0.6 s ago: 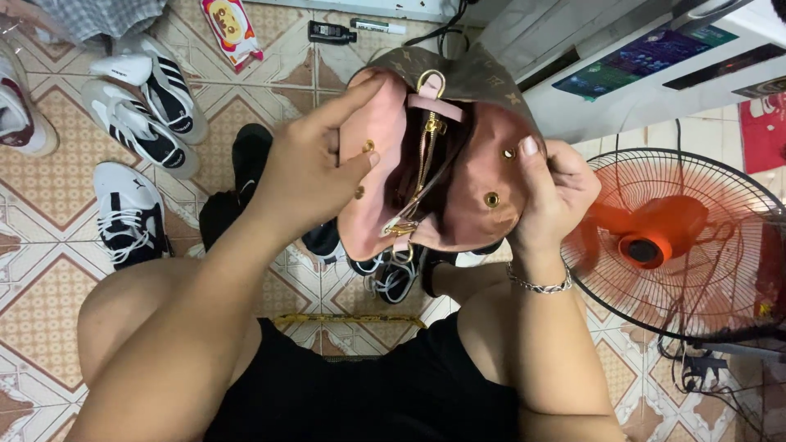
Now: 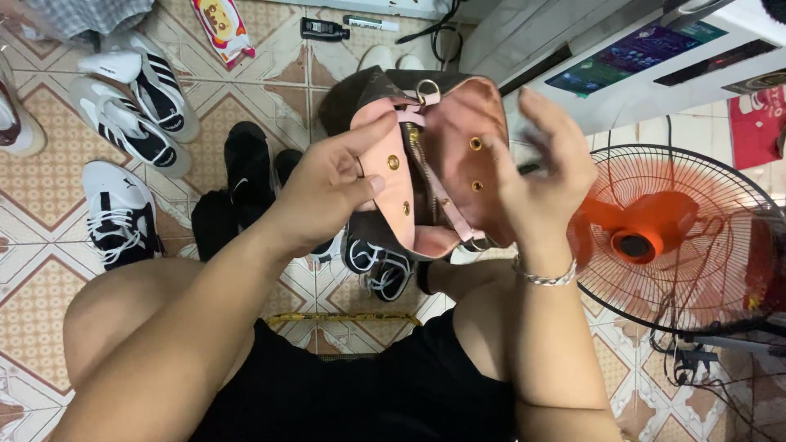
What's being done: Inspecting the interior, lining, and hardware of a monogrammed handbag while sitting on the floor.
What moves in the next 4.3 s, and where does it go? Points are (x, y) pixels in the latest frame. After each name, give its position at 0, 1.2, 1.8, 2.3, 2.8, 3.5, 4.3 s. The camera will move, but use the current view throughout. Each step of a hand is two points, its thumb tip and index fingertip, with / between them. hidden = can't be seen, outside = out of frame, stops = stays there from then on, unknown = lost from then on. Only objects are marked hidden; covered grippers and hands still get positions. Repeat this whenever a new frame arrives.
brown monogram handbag with pink lining: (420, 162) (407, 146) (403, 146) stops
left hand: (383, 185)/(401, 120) (376, 192)/(387, 116) (373, 191)/(384, 115) (371, 193)/(382, 119) (365, 191)/(376, 117) (367, 189)/(379, 116) (367, 192)/(385, 119)
right hand: (488, 130)/(518, 109) (404, 187)/(405, 184) (404, 179)/(408, 179) (391, 190)/(392, 182) (388, 192)/(391, 184) (387, 191)/(393, 185) (403, 191)/(403, 184)

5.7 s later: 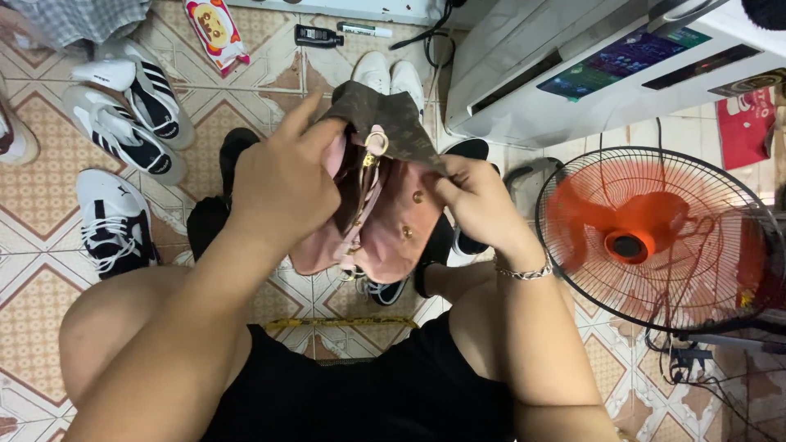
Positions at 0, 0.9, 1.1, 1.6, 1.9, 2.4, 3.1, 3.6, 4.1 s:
brown monogram handbag with pink lining: (371, 184) (348, 258) (368, 262) (371, 214) (380, 133) (307, 133) (368, 133) (368, 141) (375, 181)
left hand: (328, 160)/(342, 127) (337, 188)/(335, 178) (341, 194)/(338, 194) (379, 181)/(373, 152) (403, 226)/(400, 215) (313, 151)/(361, 145) (325, 165)/(376, 155) (308, 200)/(342, 190) (304, 205)/(331, 195)
right hand: (431, 182)/(424, 177) (379, 197)/(384, 206) (395, 188)/(393, 197) (419, 171)/(419, 167) (419, 176)/(422, 163) (342, 237)/(339, 214) (334, 278)/(344, 192) (414, 181)/(469, 104) (571, 158)/(498, 118)

